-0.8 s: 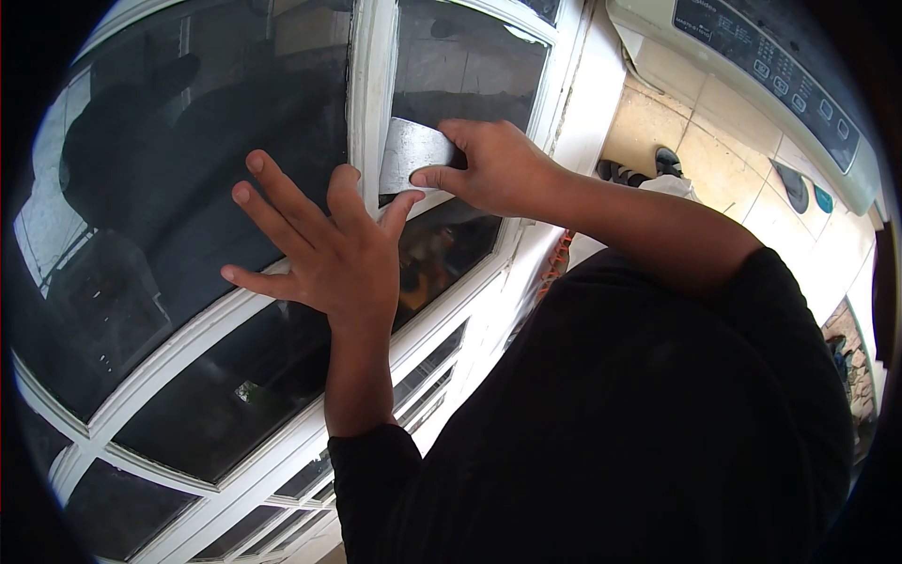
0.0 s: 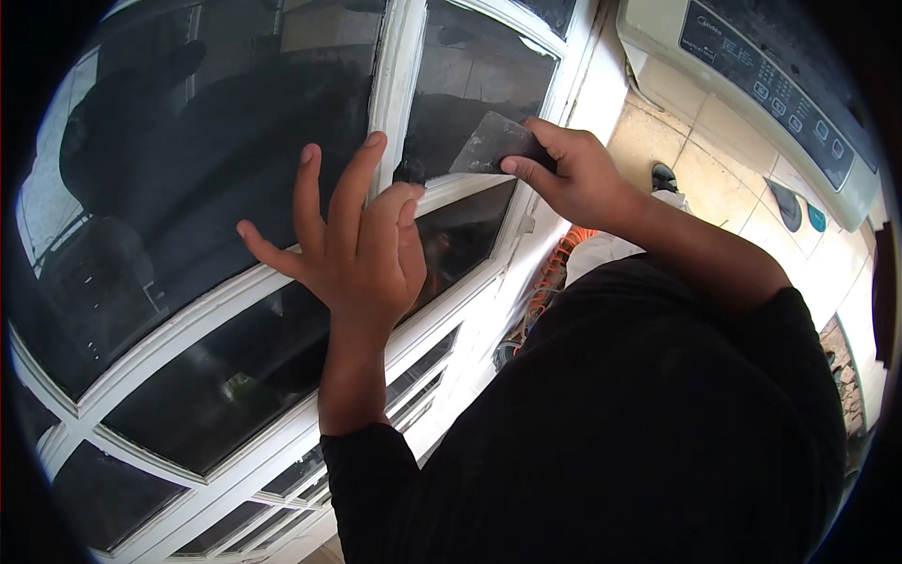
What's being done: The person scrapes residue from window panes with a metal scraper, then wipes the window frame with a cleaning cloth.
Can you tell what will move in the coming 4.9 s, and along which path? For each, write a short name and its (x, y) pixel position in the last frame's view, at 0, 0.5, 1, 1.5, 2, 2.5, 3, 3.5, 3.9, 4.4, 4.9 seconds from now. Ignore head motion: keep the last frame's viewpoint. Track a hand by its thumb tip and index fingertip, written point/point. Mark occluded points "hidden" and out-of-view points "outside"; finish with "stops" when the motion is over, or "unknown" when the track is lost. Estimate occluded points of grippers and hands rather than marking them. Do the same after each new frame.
flat metal scraper: (492, 147) (508, 165) (491, 173) (435, 144) (438, 138) (430, 141) (432, 139) (429, 142) (429, 147) (430, 135) (429, 134)
left hand: (408, 195)/(399, 200) (381, 240)/(367, 236) (408, 186)/(359, 202) (415, 196)/(355, 178) (416, 189)/(358, 180) (412, 184)/(354, 176) (413, 178)/(358, 175) (418, 184)/(364, 175) (415, 185)/(361, 174) (421, 182)/(360, 173) (421, 183)/(355, 168)
right hand: (506, 177)/(515, 155) (542, 192)/(520, 173) (503, 171)/(493, 160) (447, 160)/(467, 147) (447, 156)/(460, 141) (440, 156)/(455, 143) (438, 159)/(455, 145) (437, 160)/(451, 147) (435, 166)/(451, 154) (439, 152)/(454, 140) (439, 150)/(451, 137)

